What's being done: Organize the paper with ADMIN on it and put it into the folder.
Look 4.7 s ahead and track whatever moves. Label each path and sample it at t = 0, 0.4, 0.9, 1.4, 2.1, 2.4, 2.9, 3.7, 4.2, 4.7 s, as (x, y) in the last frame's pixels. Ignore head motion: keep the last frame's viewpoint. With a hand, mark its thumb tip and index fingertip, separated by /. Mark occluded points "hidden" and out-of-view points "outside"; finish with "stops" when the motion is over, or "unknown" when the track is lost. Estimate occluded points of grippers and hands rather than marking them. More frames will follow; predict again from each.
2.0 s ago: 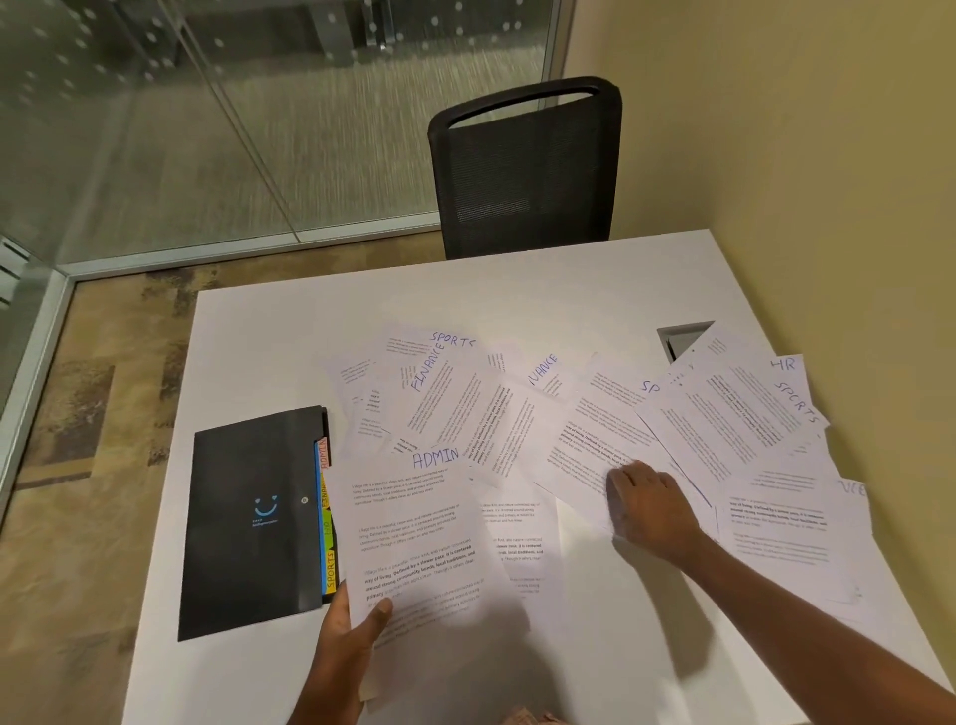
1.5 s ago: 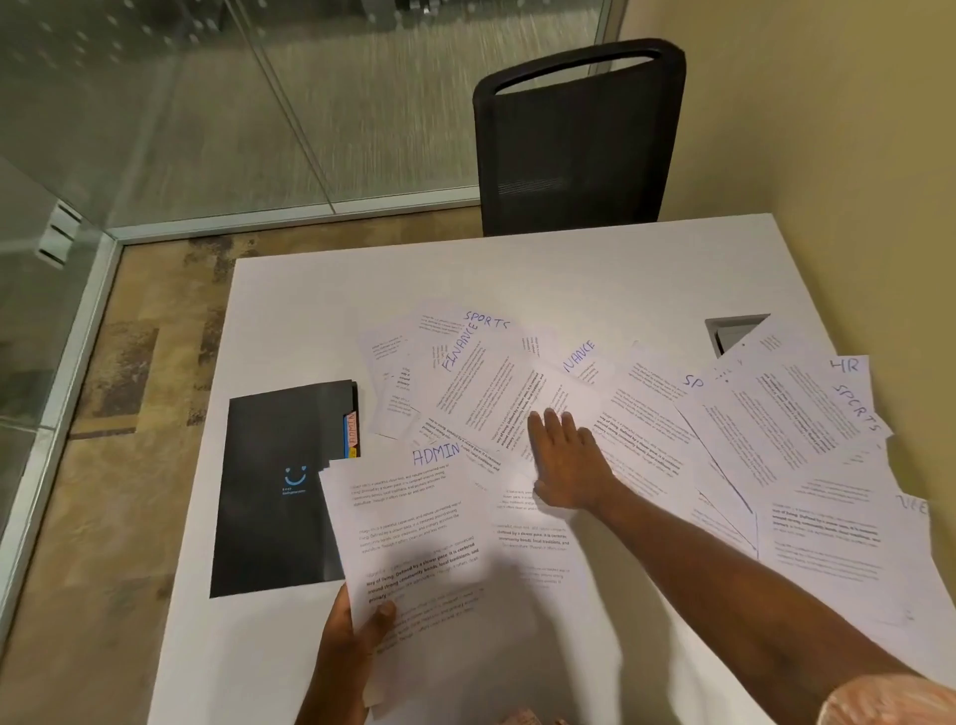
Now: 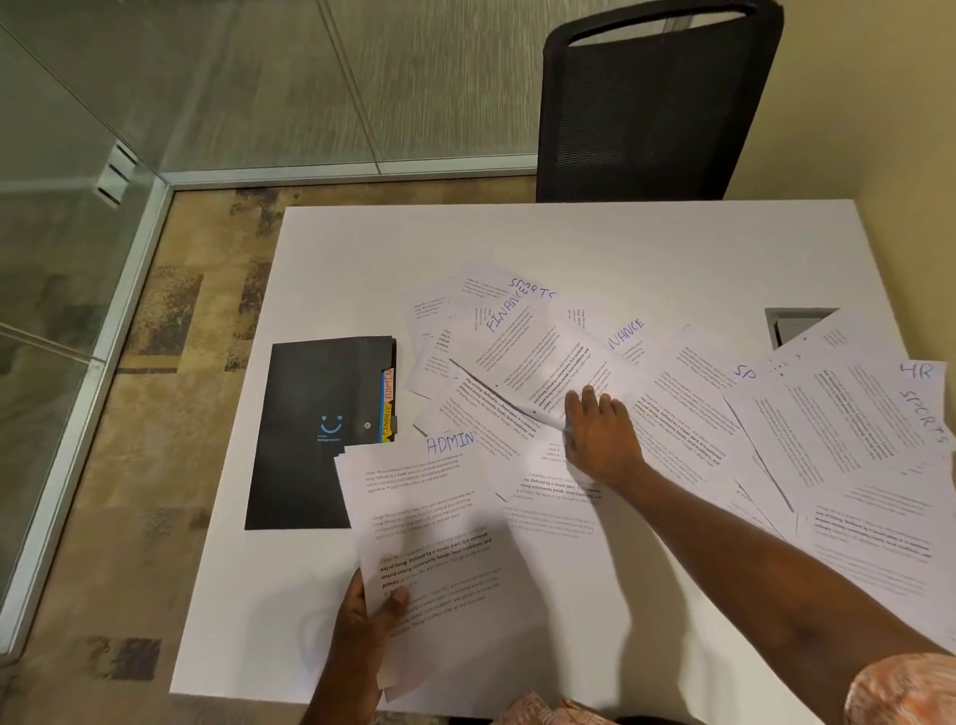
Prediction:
stack of papers marked ADMIN: (441, 556) (438, 551) (446, 542) (448, 535) (430, 545) (426, 556) (434, 552) (439, 546) stops
sheet marked FINANCE: (538, 359) (543, 343) (668, 382) (718, 410) (722, 403) stops
left hand: (412, 593)/(397, 562) (411, 591)/(397, 558) (417, 576)/(407, 547) (425, 568)/(412, 541) (402, 581)/(389, 555) (394, 594)/(382, 564) (406, 587)/(394, 556) stops
right hand: (579, 436)/(588, 406) (602, 404)/(599, 385) (759, 449)/(749, 414) (730, 483)/(733, 460) (542, 430)/(580, 392) (552, 416)/(597, 365) (552, 418)/(582, 386) (572, 378)/(594, 340) (586, 368)/(597, 320) (561, 305)/(574, 261)

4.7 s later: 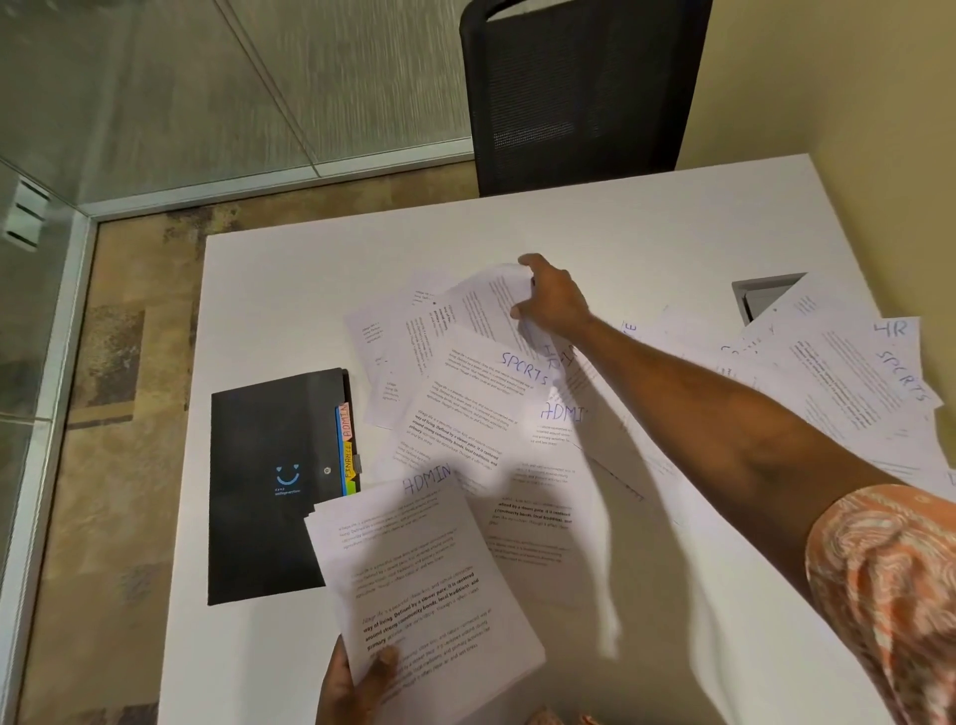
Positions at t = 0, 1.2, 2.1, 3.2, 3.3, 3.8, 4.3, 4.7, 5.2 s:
stack of papers marked ADMIN: (424, 592) (418, 594) (415, 592) (387, 596) (391, 592) (418, 594) (513, 603) (516, 603) (507, 559)
single sheet marked ADMIN: (538, 501) (538, 501) (538, 501) (538, 503) (555, 508) (624, 504) (503, 579) (514, 583) hidden
left hand: (396, 650)/(378, 609) (383, 658)/(368, 613) (386, 648)/(371, 612) (357, 655)/(341, 615) (361, 653)/(344, 613) (392, 637)/(375, 593) (441, 652)/(426, 583) (465, 652)/(449, 592) (463, 586)/(457, 560)
right hand: (517, 312)/(525, 261) (597, 485)/(612, 427) (645, 467)/(648, 443) (582, 517)/(585, 517) (601, 516)/(604, 523) (688, 551)/(693, 548) (583, 582)/(597, 574) (554, 600)/(548, 556) (558, 568)/(565, 526)

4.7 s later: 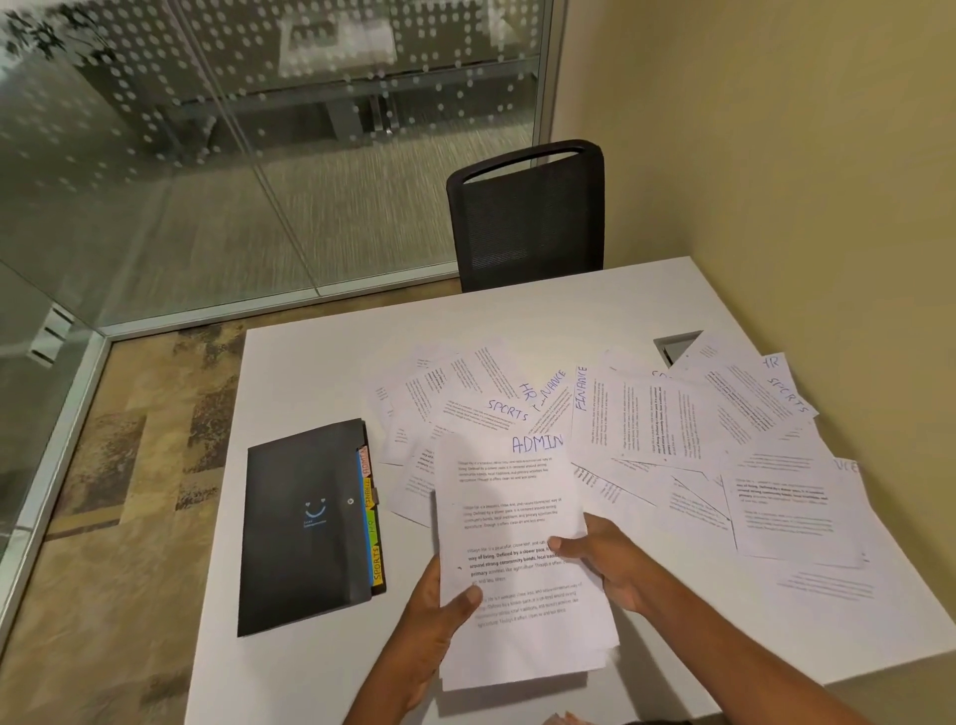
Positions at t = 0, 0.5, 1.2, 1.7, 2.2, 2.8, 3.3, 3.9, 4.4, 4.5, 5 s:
stack of papers marked ADMIN: (520, 556) (509, 515) (521, 524) (520, 525) (520, 514) (508, 506) (483, 503) (461, 517) (445, 518) (447, 514) (454, 510)
left hand: (484, 589)/(467, 551) (479, 534)/(473, 519) (484, 533)/(471, 511) (489, 535)/(469, 512) (495, 535)/(477, 513) (478, 520)/(464, 505) (441, 522)/(436, 504) (428, 534)/(425, 513) (388, 523)/(375, 516) (376, 524)/(347, 511) (375, 538)/(313, 495)
right hand: (548, 551)/(541, 526) (548, 521)/(549, 490) (552, 529)/(563, 502) (548, 533)/(553, 505) (547, 534)/(548, 503) (549, 524)/(543, 497) (529, 512)/(541, 508) (514, 478)/(487, 482) (477, 466)/(457, 470) (481, 461)/(458, 467) (491, 464)/(467, 467)

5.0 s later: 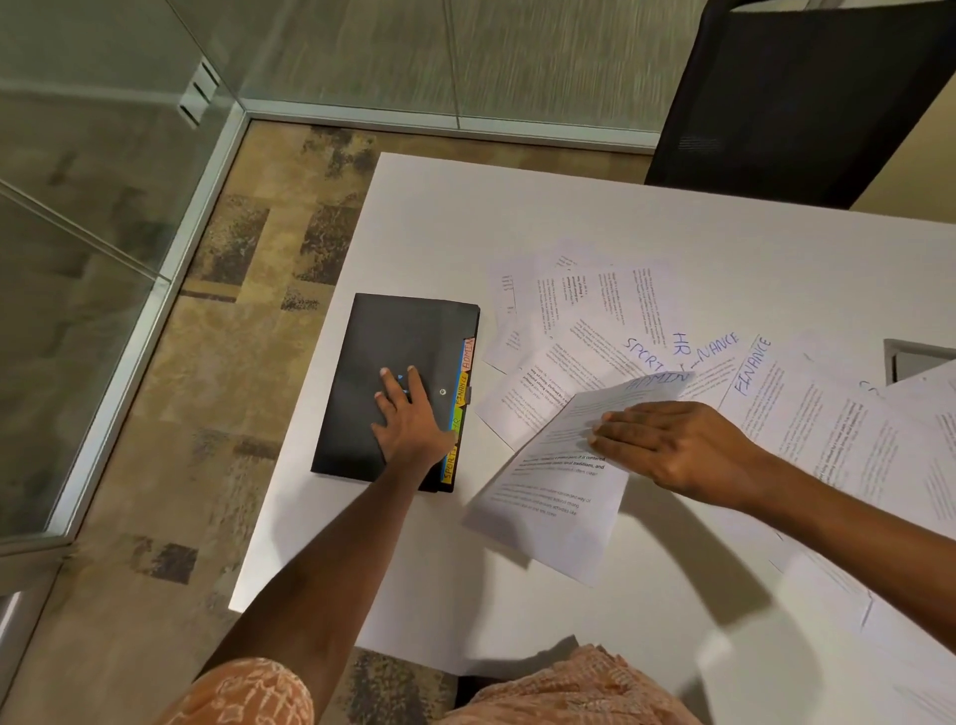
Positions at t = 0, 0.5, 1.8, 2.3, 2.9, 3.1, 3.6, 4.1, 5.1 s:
stack of papers marked ADMIN: (565, 472) (560, 462) (431, 478) (413, 496) (405, 487) (411, 478) (419, 469) (421, 460) (408, 404)
black expanding folder with smiley logo: (397, 390) (393, 385) (397, 449) (408, 466) (423, 469) (426, 469) (436, 476) (433, 477) (370, 419)
left hand: (457, 438)/(409, 371) (429, 416)/(414, 379) (349, 458)/(377, 425) (355, 477)/(383, 444) (343, 480)/(376, 446) (341, 475)/(378, 442) (350, 482)/(384, 448) (351, 486)/(376, 445) (402, 450)/(382, 410)
right hand: (629, 440)/(598, 431) (622, 425)/(590, 418) (504, 407)/(462, 416) (466, 457)/(455, 462) (479, 489)/(449, 486) (490, 498)/(451, 487) (463, 490)/(432, 478) (482, 496)/(450, 489) (539, 472)/(514, 477)

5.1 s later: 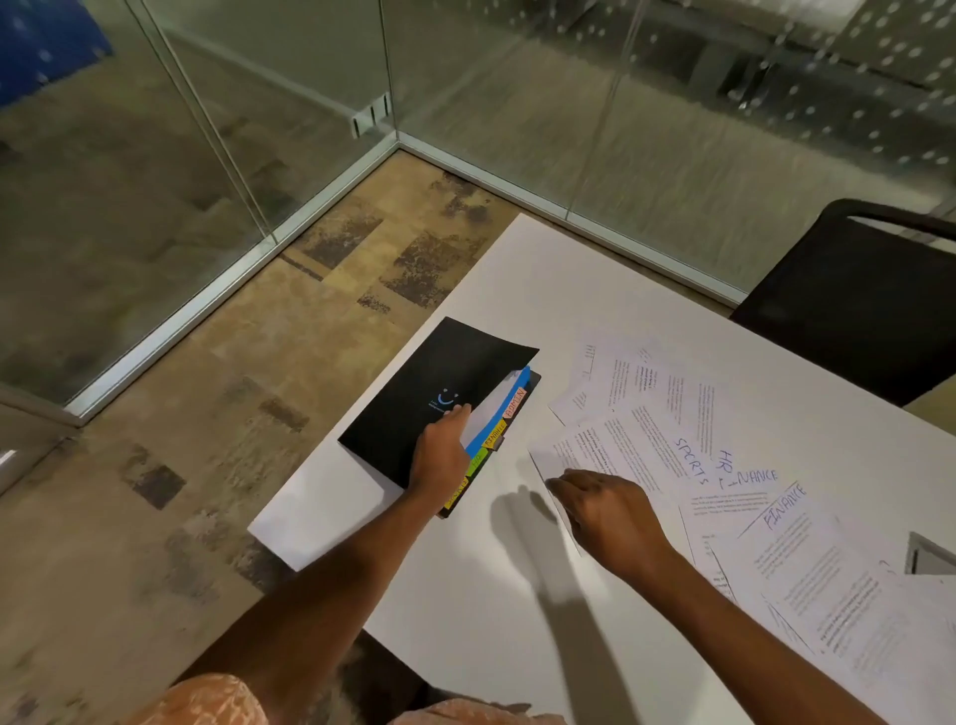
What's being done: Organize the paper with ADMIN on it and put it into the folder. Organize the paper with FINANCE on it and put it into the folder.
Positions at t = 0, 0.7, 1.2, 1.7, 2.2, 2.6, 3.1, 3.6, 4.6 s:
black expanding folder with smiley logo: (441, 414) (447, 398) (490, 401) stops
sheet marked FINANCE: (822, 587) (822, 587) (822, 587) (822, 587) (846, 592) (827, 577) (843, 586) (841, 588) (761, 625)
left hand: (466, 448)/(463, 408) (478, 454)/(478, 421) (551, 489)/(558, 471) (651, 592)/(662, 591) (733, 643)/(739, 641) (748, 663)/(754, 660) (811, 644)/(820, 613) (807, 652)/(802, 619) (763, 671)/(763, 633)
right hand: (591, 509)/(568, 504) (640, 610)/(635, 607) (706, 655)/(702, 668) (842, 716)/(842, 704) (849, 664)/(928, 708) (876, 694)/(902, 696) (869, 670)/(884, 690) (855, 672)/(872, 682) outside

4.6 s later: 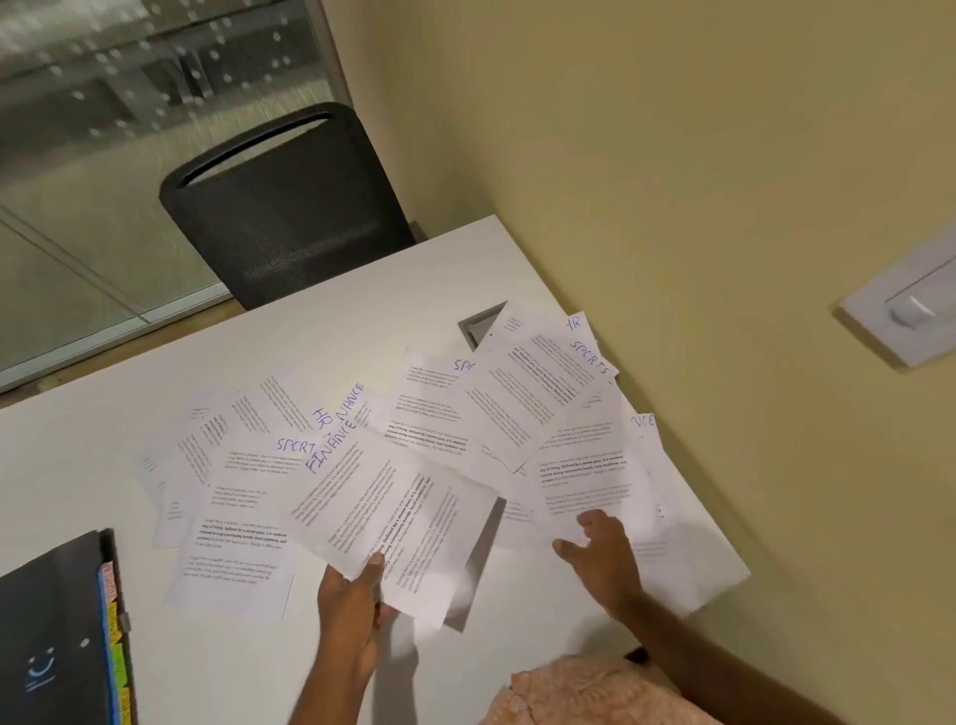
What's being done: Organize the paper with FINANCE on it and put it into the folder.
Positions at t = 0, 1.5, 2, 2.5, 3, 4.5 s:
sheet marked FINANCE: (388, 519) (351, 568) (353, 572) (353, 564) (355, 568) (435, 505)
sheet marked FINANCE: (657, 516) (657, 516) (657, 516) (611, 547) (656, 484) (527, 467)
left hand: (383, 564)/(370, 537) (351, 620)/(334, 595) (350, 620)/(322, 596) (349, 613)/(322, 593) (361, 609)/(331, 585) (403, 543)/(395, 522)
right hand: (560, 547)/(585, 528) (467, 512)/(485, 456) (568, 474)/(633, 441) (610, 472)/(639, 465) (683, 424)/(681, 423) (503, 413)/(498, 413)

